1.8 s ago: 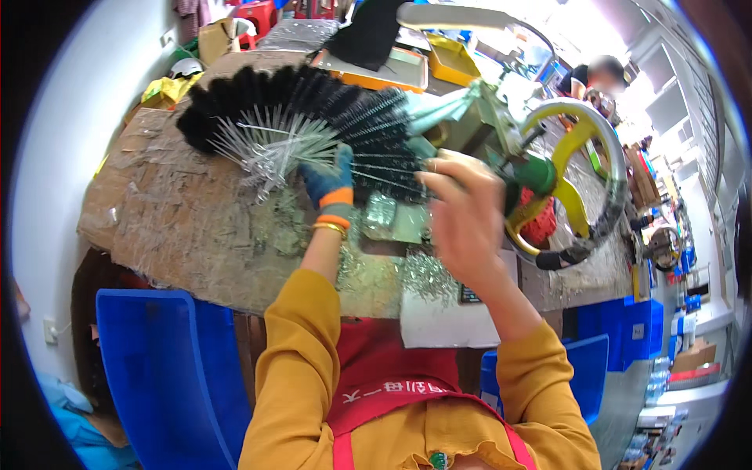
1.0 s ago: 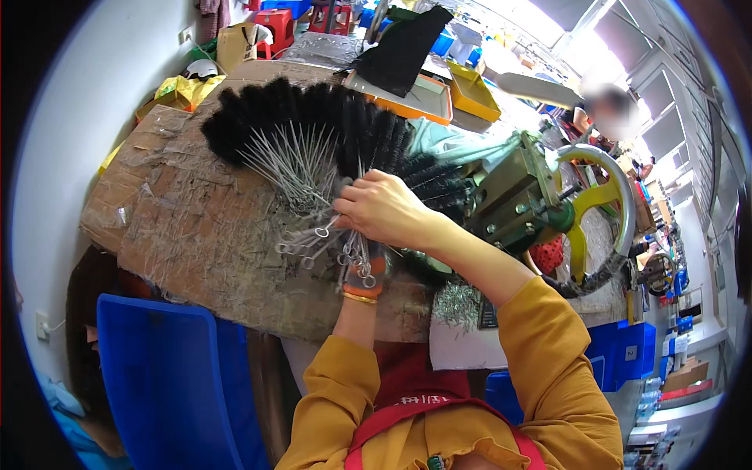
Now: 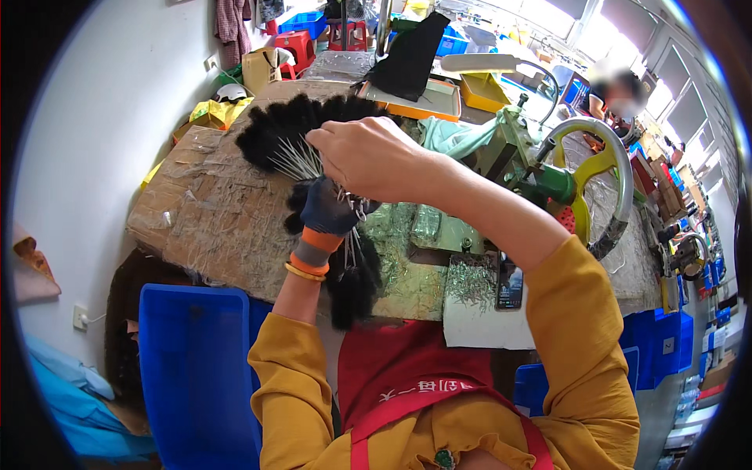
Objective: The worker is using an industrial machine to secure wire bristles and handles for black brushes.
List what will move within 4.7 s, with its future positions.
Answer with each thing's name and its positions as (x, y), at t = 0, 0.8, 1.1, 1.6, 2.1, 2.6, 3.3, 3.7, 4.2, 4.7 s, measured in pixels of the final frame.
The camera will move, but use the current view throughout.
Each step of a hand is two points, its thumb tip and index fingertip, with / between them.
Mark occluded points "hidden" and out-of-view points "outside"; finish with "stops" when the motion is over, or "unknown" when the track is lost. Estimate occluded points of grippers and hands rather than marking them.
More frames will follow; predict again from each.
bundle of black wire brushes: (347, 253) (125, 286) (187, 358) (202, 347) (208, 345) stops
large bundle of black wire brushes: (288, 135) (288, 135) (288, 135) (288, 135) (288, 135) (294, 130) (334, 187) (343, 207) (389, 210) (457, 167)
small bundle of black wire brushes: hidden hidden hidden hidden hidden hidden hidden hidden (302, 239) (242, 197)
left hand: (377, 194)/(363, 174) (191, 272)/(191, 265) (237, 351)/(235, 352) (236, 332)/(236, 326) (283, 189)/(274, 196) (308, 176)/(303, 180) (331, 241)/(339, 241) (329, 257)/(338, 258) (314, 279)/(318, 281) (227, 240)/(228, 248)
right hand: (316, 163)/(327, 148) (416, 260)/(404, 248) (426, 308)/(417, 306) (416, 320)/(408, 315) (365, 168)/(373, 169) (316, 166)/(319, 169) (359, 233)/(356, 234) (354, 253)/(353, 237) (345, 266)/(352, 253) (389, 239)/(403, 215)

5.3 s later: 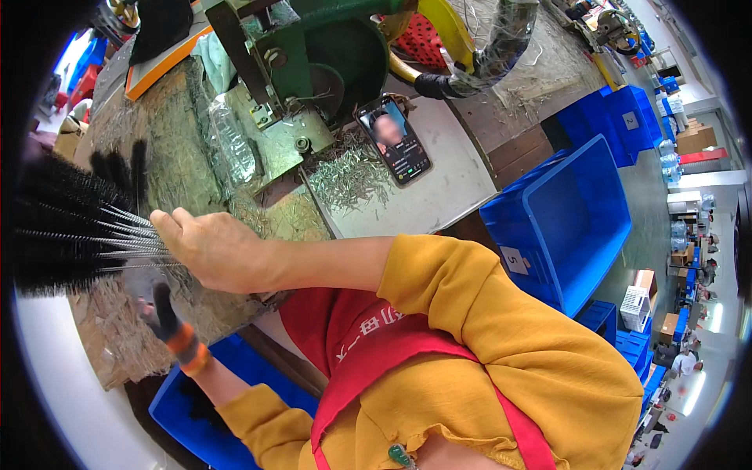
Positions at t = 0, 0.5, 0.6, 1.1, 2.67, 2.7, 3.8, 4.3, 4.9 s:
large bundle of black wire brushes: (88, 229) (121, 326) (119, 316) (124, 306) (78, 283) (78, 287) (134, 286) (131, 300) (118, 304)
left hand: (150, 283)/(137, 265) (187, 335)/(186, 310) (198, 333)/(190, 317) (205, 329)/(199, 315) (144, 329)/(143, 324) (140, 331)/(141, 327) (229, 360)/(249, 317) (159, 303)/(142, 310) (141, 293)/(121, 307)
right hand: (194, 263)/(170, 225) (200, 309)/(194, 289) (196, 304)/(191, 282) (204, 306)/(195, 285) (165, 283)/(161, 270) (161, 285)/(159, 272) (210, 353)/(212, 334) (197, 266)/(191, 253) (193, 277)/(190, 267)

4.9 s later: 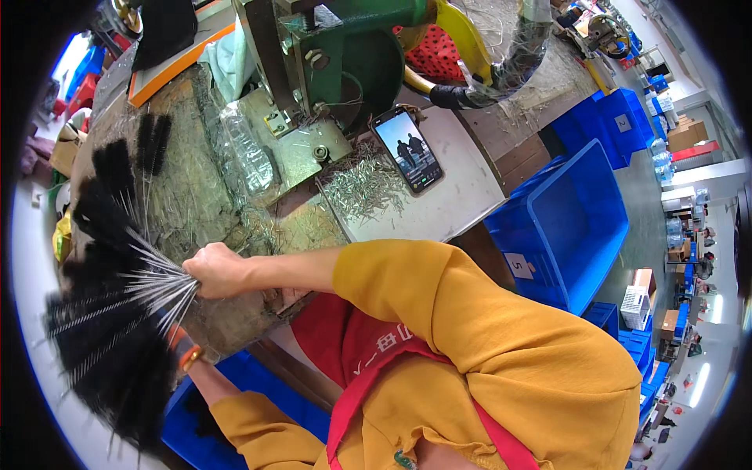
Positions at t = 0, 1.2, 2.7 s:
large bundle of black wire brushes: (123, 317) (112, 378) (247, 293)
left hand: (144, 307)/(123, 321) (163, 330)/(141, 349) (302, 343)/(294, 337)
right hand: (202, 290)/(199, 279) (187, 337)/(179, 322) (301, 393)/(317, 413)

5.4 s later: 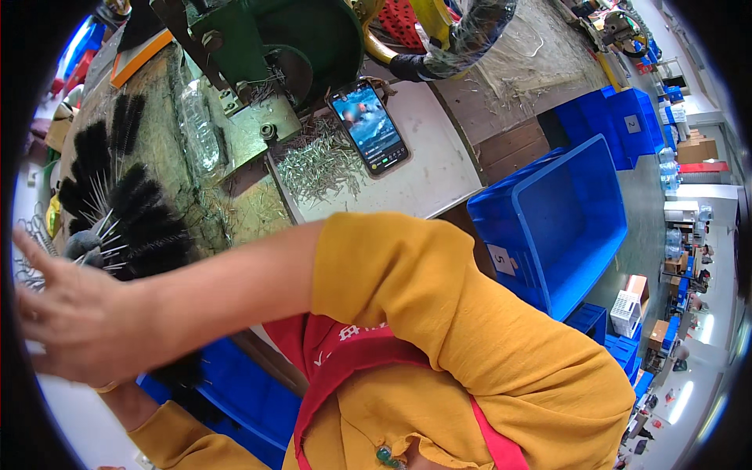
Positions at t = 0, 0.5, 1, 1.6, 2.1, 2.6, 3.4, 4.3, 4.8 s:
large bundle of black wire brushes: hidden (159, 278) (177, 243) (181, 249) (165, 219) (188, 245) (191, 223) (187, 206) (188, 202)
yellow-spoked machine handwheel: (437, 12) (437, 12) (437, 12) (437, 12) (437, 12) (437, 12) outside outside outside

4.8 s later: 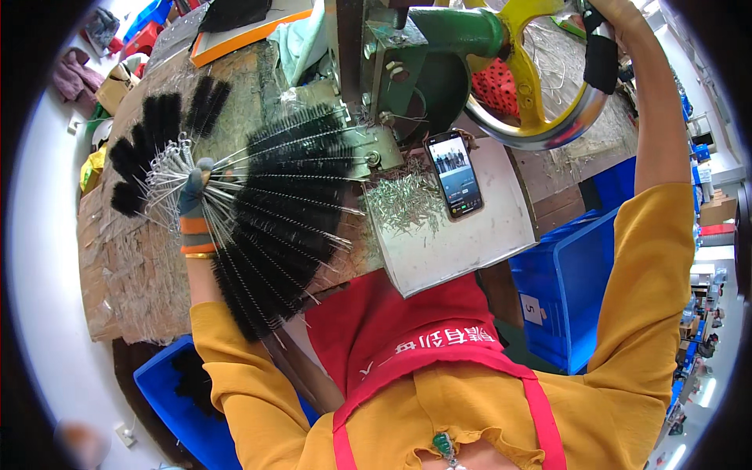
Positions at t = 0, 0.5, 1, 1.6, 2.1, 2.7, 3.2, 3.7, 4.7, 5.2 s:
large bundle of black wire brushes: (268, 202) (273, 196) (268, 196) (268, 190) (261, 196) (258, 200) (258, 201) (264, 200) (267, 195) (269, 187)
yellow-spoked machine handwheel: (535, 49) (535, 49) (535, 51) (533, 57) (538, 67) (539, 70) (541, 74) (540, 64) (534, 52) (534, 53)
left hand: (194, 171)/(206, 167) (200, 160)/(212, 155) (192, 162)/(205, 157) (193, 154)/(205, 147) (184, 161)/(195, 147) (182, 177)/(194, 160) (185, 175)/(197, 157) (187, 176)/(198, 159) (198, 165)/(205, 151) (195, 153)/(203, 139)
right hand: outside (569, 6)/outside (579, 61)/(595, 50) (567, 35)/(581, 33) (587, 67)/(597, 51) (534, 111)/(571, 108) (560, 92)/(586, 87) (570, 68)/(594, 57) (560, 92)/(591, 93) (582, 19)/(582, 23)

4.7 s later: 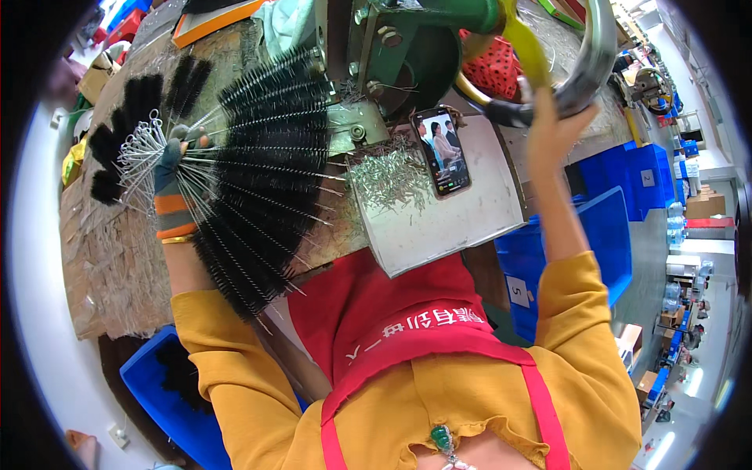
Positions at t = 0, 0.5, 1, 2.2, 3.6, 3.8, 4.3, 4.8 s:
large bundle of black wire brushes: (247, 174) (249, 166) (246, 163) (249, 166) (254, 149) (252, 151) (259, 155) (255, 147)
yellow-spoked machine handwheel: (529, 29) (528, 30) (532, 46) (528, 28) (529, 30) (526, 30) (529, 28) (531, 27)
left hand: (176, 145)/(183, 130) (173, 132)/(182, 118) (173, 131)/(183, 114) (178, 146)/(192, 140) (179, 116)/(188, 116) (175, 113)/(184, 113) (187, 118)/(199, 119) (193, 113)/(194, 115)
right hand: (554, 71)/(586, 74) (579, 2)/(579, 6) (547, 71)/(584, 78) (584, 4)/outside outside outside (562, 69)/(585, 60) outside

